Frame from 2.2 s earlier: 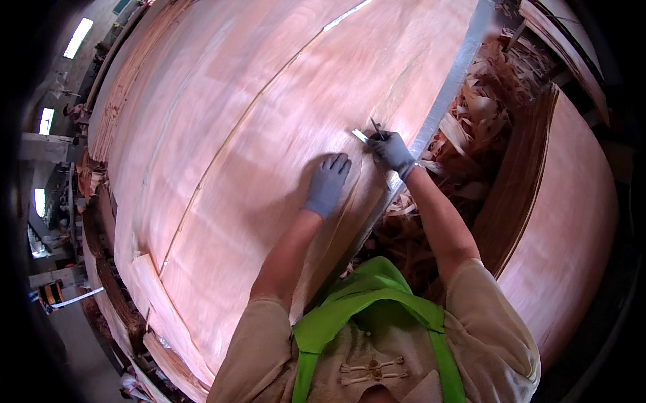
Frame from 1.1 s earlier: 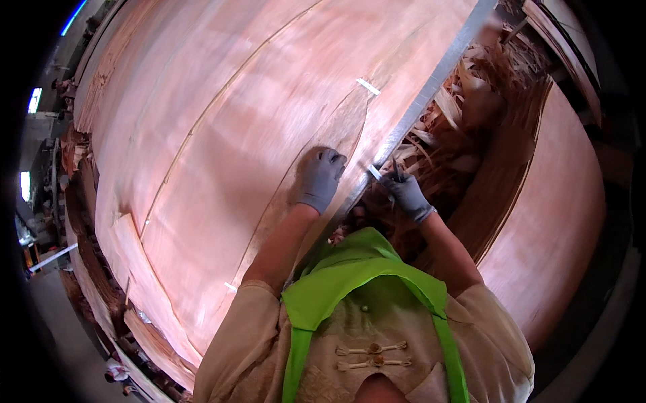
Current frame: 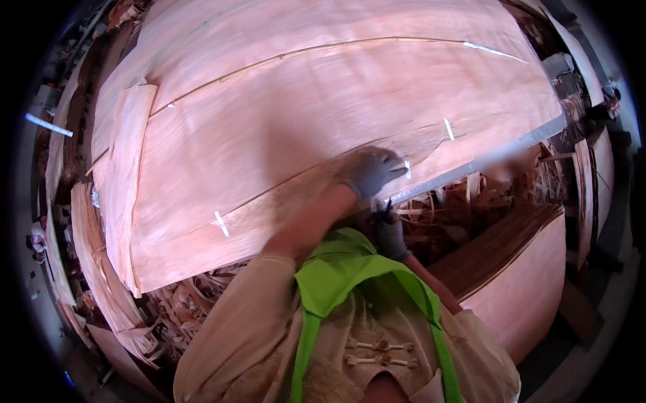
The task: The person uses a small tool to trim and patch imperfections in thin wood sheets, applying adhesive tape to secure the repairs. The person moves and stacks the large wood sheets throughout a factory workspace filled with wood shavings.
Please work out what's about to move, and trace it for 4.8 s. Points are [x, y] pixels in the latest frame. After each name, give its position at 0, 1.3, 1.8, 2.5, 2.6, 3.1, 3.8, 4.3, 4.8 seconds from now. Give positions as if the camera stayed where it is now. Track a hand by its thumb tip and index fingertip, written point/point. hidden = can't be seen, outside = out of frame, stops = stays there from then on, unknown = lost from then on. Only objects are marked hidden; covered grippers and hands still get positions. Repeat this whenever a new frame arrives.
large wood veneer sheet: [313, 106] [313, 106] [313, 106] [313, 106] [287, 126] [300, 111] [294, 89] [306, 82] [328, 95]
small dark knife: [389, 208] [335, 208] [324, 195] [367, 212] [363, 211] [412, 189] [366, 158] [428, 158] [472, 159]
tapered veneer offcut: hidden hidden hidden hidden hidden hidden [261, 198] [304, 188] [382, 234]
left hand: [387, 177]/[398, 169] [279, 225]/[289, 215] [285, 229]/[290, 214] [247, 253]/[241, 232] [251, 252]/[244, 231] [196, 243]/[196, 230] [171, 220]/[172, 205] [172, 223]/[173, 209] [201, 257]/[200, 243]
right hand: [371, 218]/[370, 219] [321, 217]/[322, 222] [317, 204]/[324, 190] [351, 217]/[349, 214] [349, 218]/[348, 213] [436, 186]/[416, 182] [370, 166]/[384, 146] [393, 175]/[395, 171] [465, 151]/[450, 151]

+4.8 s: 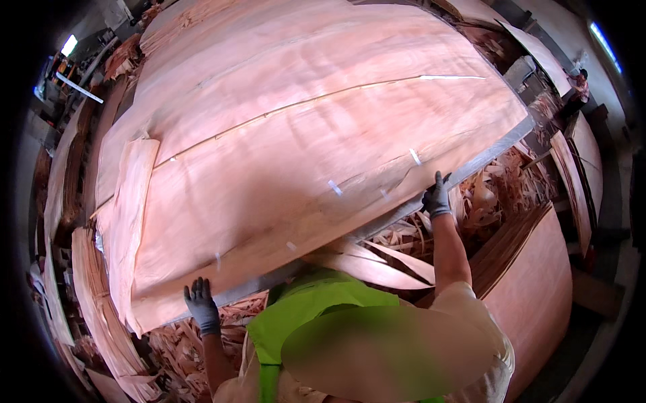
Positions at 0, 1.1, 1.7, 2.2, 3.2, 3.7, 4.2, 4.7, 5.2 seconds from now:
large wood veneer sheet: [308, 146] [241, 163] [220, 171] [207, 132] [216, 138] [227, 184] [237, 178] [252, 184] [252, 184]
long narrow veneer patching piece: [129, 222] [129, 222] [129, 222] [138, 218] [200, 237] [214, 273] [188, 269] [111, 183] [126, 120]
small dark knife: [445, 178] hidden [410, 161] [348, 158] [357, 181] [361, 193] [359, 196] hidden hidden
left hand: [204, 295]/[204, 283] [228, 306]/[217, 291] [204, 268]/[196, 270] [150, 257]/[146, 249] [209, 302]/[208, 295] [220, 326]/[222, 320] [145, 311]/[144, 302] [59, 184]/[57, 178] [176, 82]/[188, 71]
right hand: [436, 172]/[424, 176] [463, 173]/[451, 176] [403, 164]/[403, 170] [335, 160]/[336, 168] [360, 196]/[361, 200] [354, 179]/[342, 193] [351, 190]/[349, 199] [378, 227]/[376, 235] [390, 260]/[390, 261]

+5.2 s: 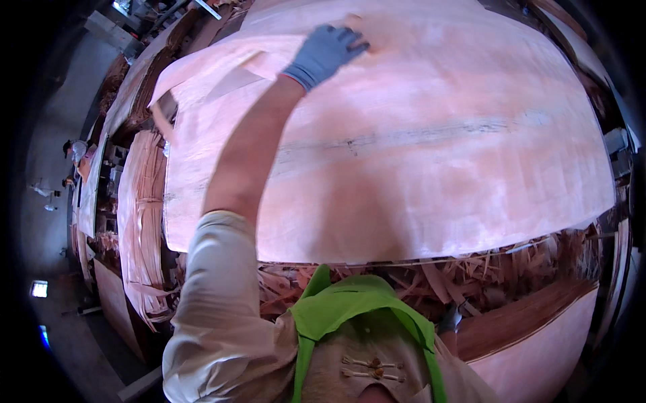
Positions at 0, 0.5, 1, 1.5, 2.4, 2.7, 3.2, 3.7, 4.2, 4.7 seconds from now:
long thin bamboo stick: [414, 263] [414, 263] [414, 263] [335, 266] [335, 294] [343, 312] [387, 294] [353, 191] [335, 94] [332, 85]
long narrow veneer patching piece: [247, 58] [299, 88] [299, 88] [299, 88] [299, 88] [299, 88] [299, 88] [299, 88] [313, 136] [242, 185]
small dark knife: hidden hidden hidden hidden hidden hidden hidden [347, 232] [364, 170] [290, 258]
left hand: [345, 49]/[365, 42] [340, 152]/[338, 127] [339, 324]/[334, 320] [355, 323]/[351, 319] [346, 314]/[343, 311] [313, 307]/[316, 302] [269, 315]/[266, 305] [258, 251]/[254, 236] [244, 114]/[240, 92] [235, 250]/[227, 242]
right hand: [451, 302]/[450, 302] [421, 297]/[423, 291] [373, 284]/[375, 279] [365, 270]/[369, 268] [357, 309]/[353, 300] [362, 324]/[359, 317] [356, 323]/[360, 315] [353, 228]/[358, 221] [374, 168]/[370, 159] [290, 259]/[290, 254]

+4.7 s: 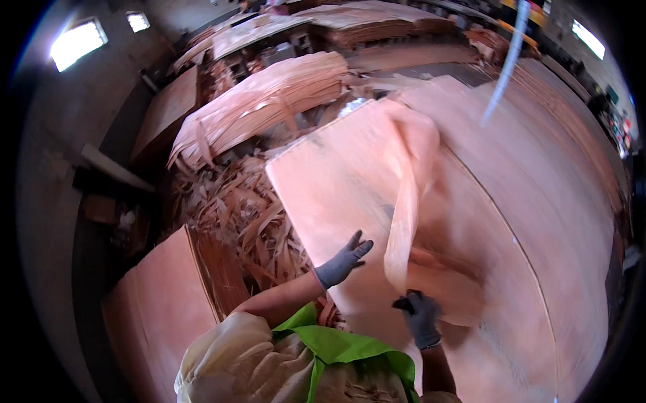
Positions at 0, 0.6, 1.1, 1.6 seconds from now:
long narrow veneer patching piece: [424, 212] [275, 163] [236, 152] [228, 119]
small dark knife: [401, 303] [255, 230] [220, 190] hidden
left hand: [370, 247]/[363, 229] [245, 209]/[263, 212] [207, 181]/[214, 174] [195, 128]/[197, 128]
right hand: [398, 304]/[405, 302] [253, 228]/[251, 221] [214, 194]/[216, 190] [238, 160]/[240, 159]

